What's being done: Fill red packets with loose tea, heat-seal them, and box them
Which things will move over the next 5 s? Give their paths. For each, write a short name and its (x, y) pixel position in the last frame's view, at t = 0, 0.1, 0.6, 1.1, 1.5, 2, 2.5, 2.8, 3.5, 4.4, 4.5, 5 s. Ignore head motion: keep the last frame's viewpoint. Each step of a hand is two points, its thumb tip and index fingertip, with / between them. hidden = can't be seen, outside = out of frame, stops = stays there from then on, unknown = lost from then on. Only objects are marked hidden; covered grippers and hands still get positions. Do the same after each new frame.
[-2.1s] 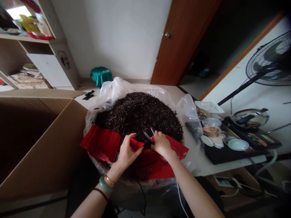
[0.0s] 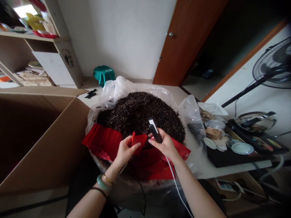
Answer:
black handheld heat sealer with white cord: (155, 131) (160, 130) (156, 135) (154, 136) (152, 137) (153, 145) (147, 142) (148, 142) (150, 142) (157, 136) (158, 136) (157, 140)
red foil tea packet: (139, 142) (135, 141) (142, 149) (141, 149) (141, 151) (141, 151) (139, 155) (140, 155) (140, 154) (140, 151) stops
left hand: (142, 142)/(139, 139) (139, 140)/(137, 137) (143, 145)/(142, 143) (140, 142)/(140, 144) (147, 151)/(145, 143) (148, 153)/(147, 146) (147, 153)/(145, 149) (147, 153)/(144, 149) (147, 153)/(145, 148) (147, 152)/(146, 145) stops
right hand: (149, 139)/(151, 132) (152, 138)/(154, 130) (147, 142)/(149, 136) (146, 143)/(148, 137) (145, 144)/(147, 137) (150, 152)/(150, 141) (143, 147)/(145, 143) (144, 146)/(145, 143) (147, 147)/(149, 143) (153, 144)/(156, 135) (155, 143)/(158, 135) (153, 140)/(153, 135)

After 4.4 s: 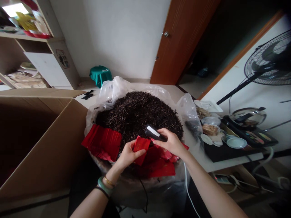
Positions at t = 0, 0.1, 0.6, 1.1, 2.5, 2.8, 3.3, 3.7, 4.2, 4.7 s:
black handheld heat sealer with white cord: (156, 134) (157, 134) (157, 138) (161, 142) stops
red foil tea packet: (140, 150) (141, 149) (141, 149) (141, 155) (141, 155) (143, 154) (145, 165) (150, 170) (151, 176) (148, 179)
left hand: (147, 150)/(146, 144) (147, 150)/(146, 144) (147, 150)/(145, 143) (142, 143)/(140, 142) (136, 140)/(137, 141) (139, 146)/(140, 144) (139, 161)/(137, 160) (147, 164)/(144, 164) (147, 167)/(150, 169) (146, 168)/(149, 169)
right hand: (153, 142)/(155, 134) (155, 141)/(157, 134) (153, 139)/(153, 133) (142, 145)/(144, 147) (143, 149)/(145, 151) (147, 151)/(146, 154) (150, 166)/(146, 169) (156, 166)/(152, 164) stops

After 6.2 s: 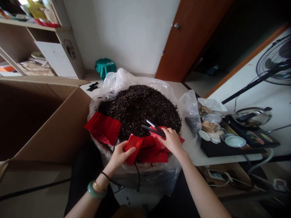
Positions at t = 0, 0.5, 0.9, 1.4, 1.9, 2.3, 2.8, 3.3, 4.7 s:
black handheld heat sealer with white cord: (157, 130) (155, 129) (151, 129) (145, 140) (143, 140) (145, 138) (145, 143) (145, 143) (160, 129)
right hand: (160, 136)/(160, 128) (151, 131)/(154, 125) (151, 135)/(151, 127) (145, 146)/(144, 136) (144, 145)/(141, 139) (146, 145)/(145, 136) (145, 148)/(143, 142) (145, 148)/(143, 142) (160, 134)/(160, 128)

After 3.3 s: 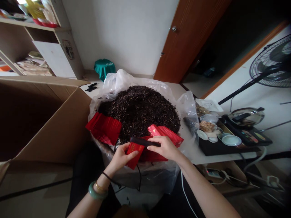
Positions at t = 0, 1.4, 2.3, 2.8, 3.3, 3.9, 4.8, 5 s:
black handheld heat sealer with white cord: (145, 142) (159, 130) (164, 129) (169, 131) (163, 140) (161, 145) (165, 131) (168, 128)
right hand: (147, 147)/(144, 141) (160, 134)/(160, 128) (158, 132)/(159, 126) (158, 132)/(159, 125) (155, 137)/(155, 129) (155, 138)/(157, 131) (161, 131)/(162, 124) (161, 130)/(163, 123)

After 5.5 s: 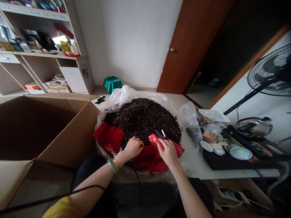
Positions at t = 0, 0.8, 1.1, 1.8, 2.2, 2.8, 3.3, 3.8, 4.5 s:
black handheld heat sealer with white cord: (162, 136) (151, 137) stops
left hand: (143, 147)/(143, 147) (144, 151)/(143, 150) (146, 149)/(145, 143) (143, 139)/(144, 145) (145, 140)/(144, 146) (146, 141)/(146, 146) (147, 138)/(149, 139) (144, 139)/(146, 141) (144, 140)/(146, 141)
right hand: (159, 143)/(158, 138) (157, 149)/(156, 144) (157, 149)/(157, 146) (147, 140)/(150, 130) (152, 142)/(152, 132) (150, 137)/(154, 139) (148, 143)/(149, 146) (144, 148)/(150, 153) (140, 148)/(138, 149)

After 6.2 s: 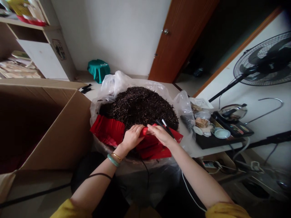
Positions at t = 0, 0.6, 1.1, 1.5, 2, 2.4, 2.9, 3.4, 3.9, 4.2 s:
red foil tea packet: (144, 131) (140, 127) (138, 125) stops
left hand: (143, 135)/(144, 127) (140, 130)/(138, 123) (139, 129)/(137, 121) (139, 129)/(136, 120) (140, 128)/(136, 120) (140, 128)/(136, 119) stops
right hand: (147, 124)/(145, 132) (139, 126)/(136, 119) (140, 129)/(138, 126) (142, 127)/(140, 124) (146, 121)/(141, 116) (141, 122)/(135, 117) (147, 115)/(142, 112) (142, 133)/(139, 131) (148, 116)/(146, 114) (141, 119)/(139, 115)

